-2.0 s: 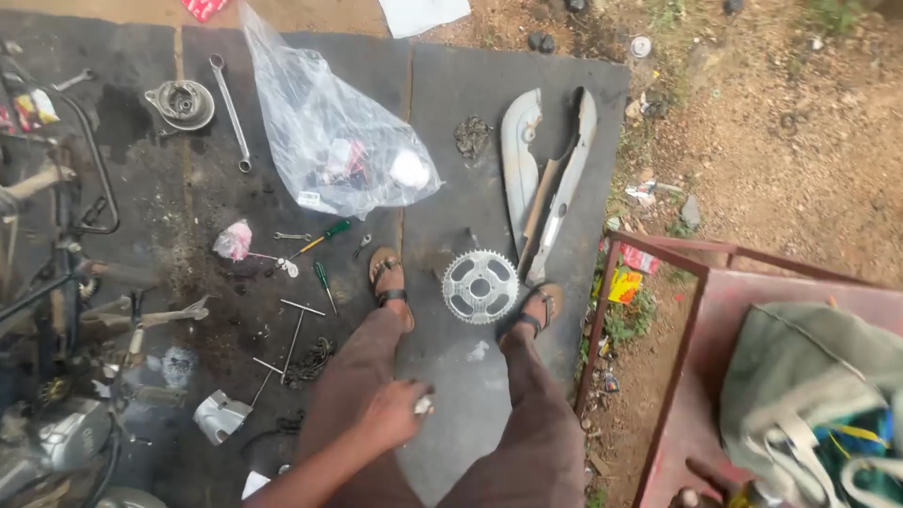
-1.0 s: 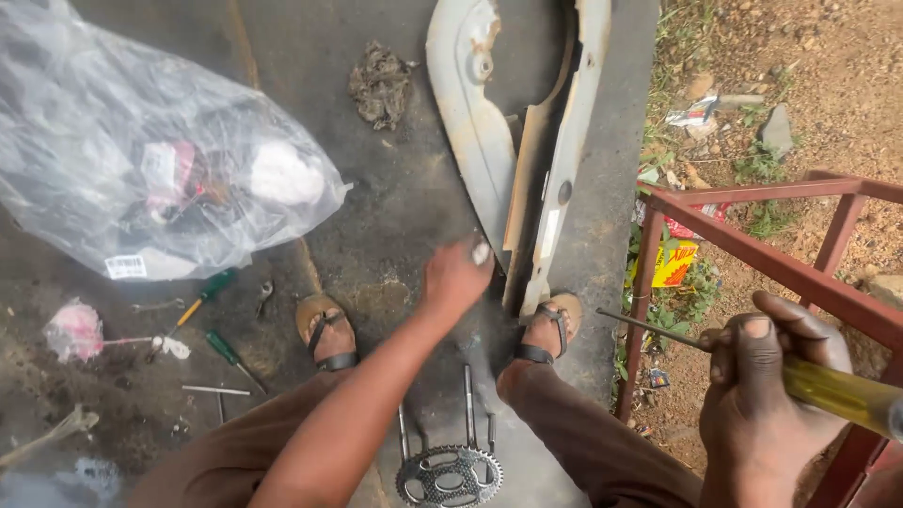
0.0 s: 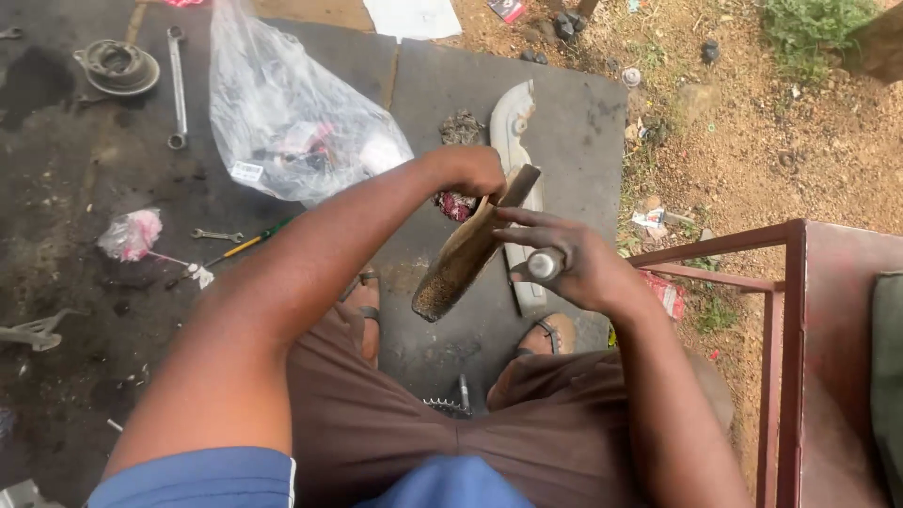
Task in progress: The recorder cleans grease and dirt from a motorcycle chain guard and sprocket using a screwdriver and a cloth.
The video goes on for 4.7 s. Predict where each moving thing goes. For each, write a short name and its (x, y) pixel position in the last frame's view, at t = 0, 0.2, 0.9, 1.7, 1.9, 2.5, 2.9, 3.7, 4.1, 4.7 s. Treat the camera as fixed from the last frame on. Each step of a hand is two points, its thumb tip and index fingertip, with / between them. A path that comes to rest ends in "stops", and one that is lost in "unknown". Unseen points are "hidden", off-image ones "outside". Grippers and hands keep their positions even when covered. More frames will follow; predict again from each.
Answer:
long yellow-handled screwdriver: (540, 267) (554, 207) (521, 160) (518, 150) (565, 148) (609, 149) (561, 137) (522, 166) (523, 159) (459, 174)
grey chain guard half with black plug: (477, 243) (469, 230) (493, 131) (422, 138) (426, 137) (429, 146) (418, 154) (435, 157) (448, 141) (458, 144)
dirty red and white cloth: (454, 205) (434, 206) (395, 77) (331, 98) (358, 124) hidden hidden hidden hidden hidden
left hand: (491, 200)/(490, 198) (465, 190)/(458, 191) (456, 103)/(419, 81) (395, 134)/(369, 79) (411, 145)/(386, 97) (393, 98)/(355, 98) (344, 79)/(343, 100) (359, 85)/(359, 106) (386, 97)/(377, 116) (366, 100)/(361, 117)
right hand: (519, 260)/(510, 216) (508, 243)/(504, 192) (499, 161)/(498, 167) (495, 168)/(496, 148) (537, 131)/(553, 115) (621, 129)/(627, 116) (714, 173)/(626, 147) (649, 210)/(606, 235) (539, 151)/(510, 166) (438, 135)/(439, 139)

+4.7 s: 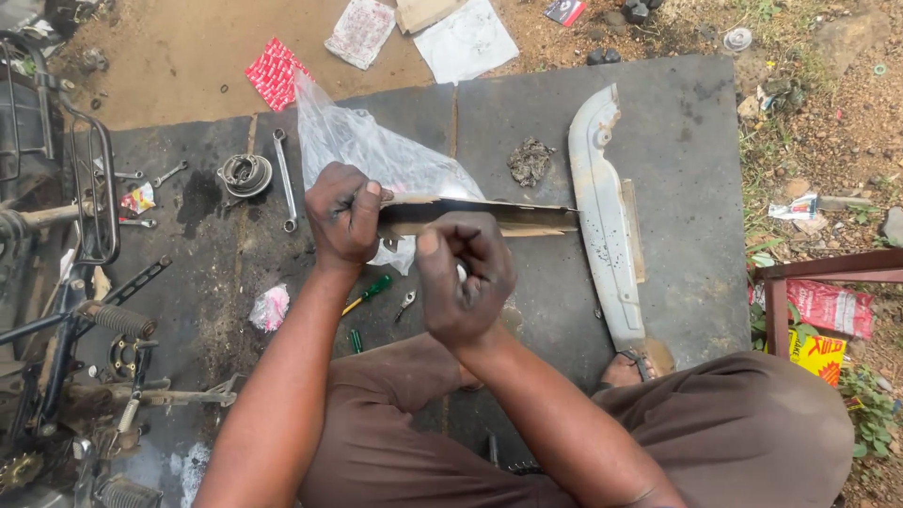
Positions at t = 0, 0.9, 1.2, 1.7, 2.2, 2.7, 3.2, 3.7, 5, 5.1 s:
long yellow-handled screwdriver: (459, 268) (466, 277) (437, 286) (458, 280) (489, 253) (465, 252) (512, 227) (541, 224) (458, 277) (472, 264)
grey chain guard half with black plug: (473, 216) (459, 213) (472, 215) (483, 234) (462, 210) (467, 203) (443, 220) (471, 218) (400, 214) (399, 218)
dirty red and white cloth: hidden hidden hidden hidden hidden hidden (326, 213) (396, 239) (294, 154) (294, 154)
left hand: (376, 182)/(380, 195) (357, 187)/(356, 201) (370, 191)/(378, 197) (378, 198)/(380, 207) (349, 170)/(361, 179) (358, 166)/(366, 176) (339, 176)/(343, 191) (378, 229)/(390, 223) (281, 159)/(289, 175) (271, 167)/(267, 176)
right hand: (427, 232)/(432, 233) (440, 223)/(445, 253) (388, 335)/(394, 343) (420, 282)/(430, 299) (481, 219)/(477, 256) (434, 227)/(444, 247) (467, 218)/(473, 240) (523, 190)/(517, 216) (450, 255)/(456, 267) (436, 270)/(452, 278)

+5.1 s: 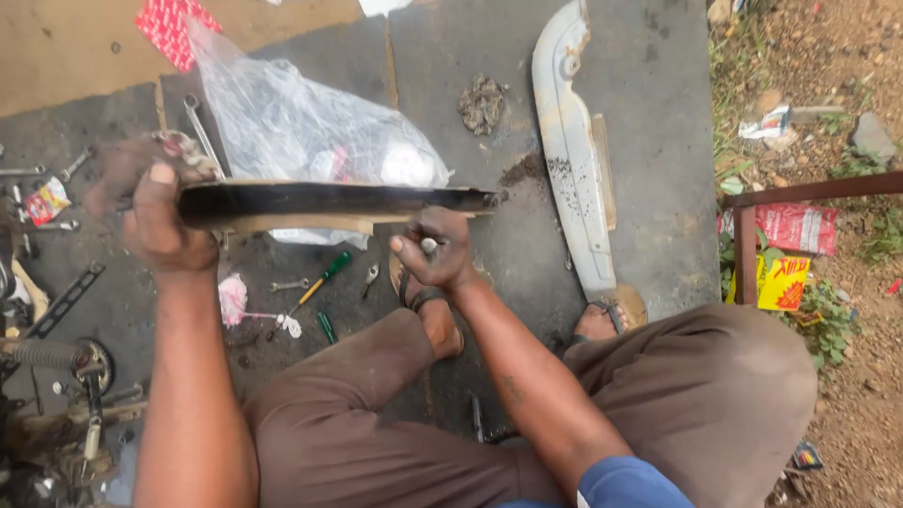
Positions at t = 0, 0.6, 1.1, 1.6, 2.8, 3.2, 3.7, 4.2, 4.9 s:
long yellow-handled screwdriver: (429, 244) (420, 255) (402, 252) (459, 189) (390, 290) (348, 328) (324, 324) (200, 350) (145, 443)
grey chain guard half with black plug: (336, 205) (334, 210) (333, 205) (323, 209) (342, 203) (355, 225) (350, 215) (295, 230) (311, 248)
dirty red and white cloth: (183, 152) (194, 158) (186, 156) (174, 160) (201, 155) (204, 180) (192, 174) (206, 184) hidden
left hand: (155, 178)/(159, 184) (149, 181)/(170, 187) (166, 185)/(150, 185) (124, 174)/(138, 179) (142, 181)/(184, 199) (149, 190)/(190, 205) (163, 201)/(199, 211) (182, 190)/(219, 196) (213, 179)/(240, 191)
right hand: (389, 259)/(410, 262) (376, 265)/(394, 274) (390, 228)/(401, 242) (419, 179)/(432, 173) (350, 296)/(370, 303) (281, 363)/(305, 371) (287, 382)/(308, 383) (309, 342)/(356, 322) (173, 489)/(268, 414)

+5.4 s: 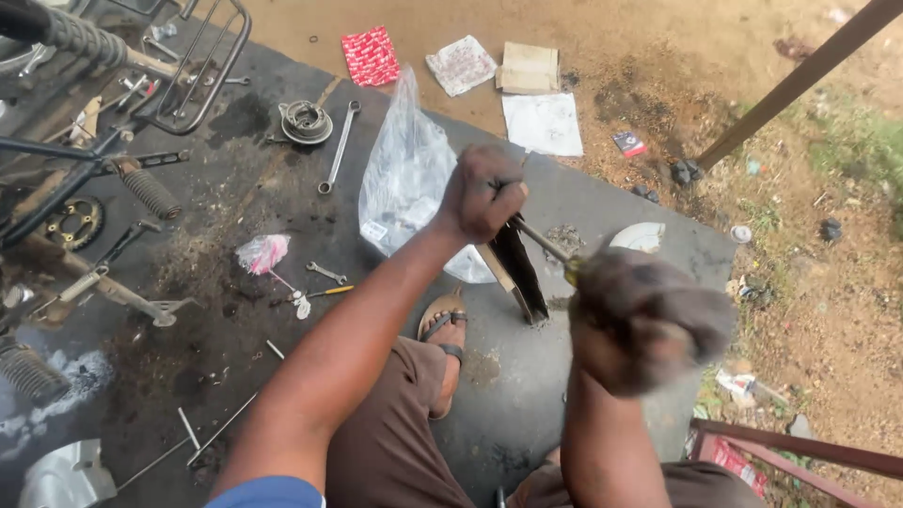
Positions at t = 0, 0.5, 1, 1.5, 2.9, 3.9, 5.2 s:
long yellow-handled screwdriver: (576, 268) (558, 250) (604, 282) (647, 248) (556, 287) (505, 307) (527, 279)
grey chain guard half with black plug: (515, 271) (505, 274) (508, 267) (507, 272) (549, 261) (533, 250) (514, 246)
dirty red and white cloth: hidden hidden hidden hidden (515, 183) (501, 172) (480, 163)
left hand: (516, 191)/(499, 198) (522, 188)/(512, 197) (532, 188)/(519, 196) (503, 161)/(495, 179) (505, 182)/(493, 193) (487, 167)/(474, 178) (461, 157)/(450, 163)
right hand: (634, 324)/(630, 308) (668, 311)/(668, 297) (692, 363)/(679, 341) (805, 292)/(744, 273) (526, 274)/(525, 301) (481, 294)/(491, 308) (511, 280)/(520, 259)

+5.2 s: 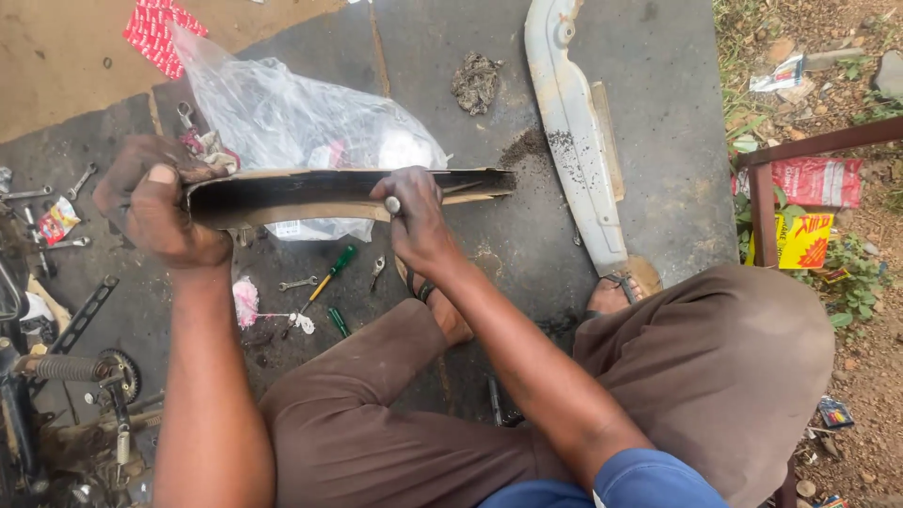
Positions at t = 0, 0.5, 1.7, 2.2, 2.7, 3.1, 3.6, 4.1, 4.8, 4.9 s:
long yellow-handled screwdriver: (409, 200) (419, 186) (374, 292) (559, 157) (607, 159) (542, 165) (647, 107) (650, 113) (675, 185) (679, 167)
grey chain guard half with black plug: (346, 195) (345, 184) (356, 199) (382, 205) (302, 174) (304, 175) (364, 171) (403, 142) (390, 145) (390, 145)
curved silver chain guard half: (576, 134) (576, 134) (576, 134) (576, 134) (576, 134) (576, 134) (576, 134) (576, 134) (588, 108) (580, 87)
dirty red and white cloth: (209, 150) (216, 143) (228, 157) (210, 224) (190, 296) (241, 255) (288, 218) (333, 261) (340, 279) (333, 263)
left hand: (169, 172)/(175, 181) (182, 167)/(173, 177) (187, 189)/(218, 196) (267, 232)/(258, 153) (71, 188)/(108, 159) (101, 187)/(116, 174) (358, 272)/(341, 249) (361, 281)/(360, 278) (362, 289)/(363, 289) (337, 269)/(339, 266)
right hand: (394, 212)/(384, 187) (418, 205)/(416, 193) (359, 250)/(380, 268) (562, 118)/(561, 146) (696, 127)/(679, 158) (630, 101)/(623, 130) outside/(687, 38) (641, 118)/(661, 89) (621, 153)/(633, 139) (616, 142)/(628, 128)

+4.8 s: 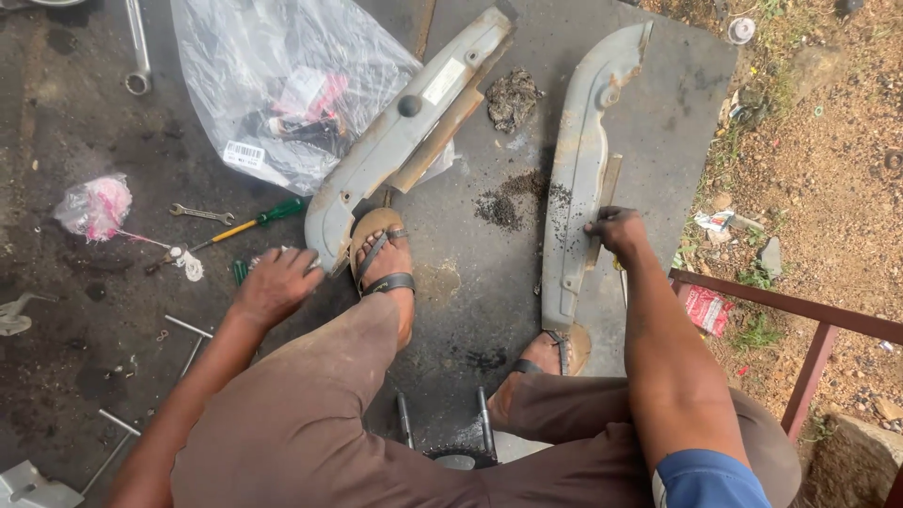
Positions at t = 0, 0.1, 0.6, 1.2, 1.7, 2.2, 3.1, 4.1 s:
long yellow-handled screwdriver: (621, 265) (638, 254) (817, 137) (674, 176) (640, 249) (636, 215) (619, 227) (604, 240)
curved silver chain guard half: (581, 176) (589, 158) (702, 126) (616, 199) (538, 242) (379, 135) (339, 148) (335, 164)
dirty red and white cloth: (282, 255) (293, 236) (505, 83) (547, 147) (438, 162) (268, 121) (225, 143) (210, 155)
left hand: (306, 274)/(308, 275) (295, 245)/(301, 242) (516, 96)/(536, 15) (587, 181)/(611, 79) (507, 200)/(509, 91) (286, 59)/outside (178, 18)/(151, 34) (166, 41)/(141, 34)
right hand: (589, 224)/(598, 215) (593, 214)/(603, 205) (693, 127)/(677, 119) (622, 249)/(615, 244) (623, 252)/(603, 240) (680, 187)/(690, 184) (661, 196)/(667, 205) (638, 209)/(649, 213)

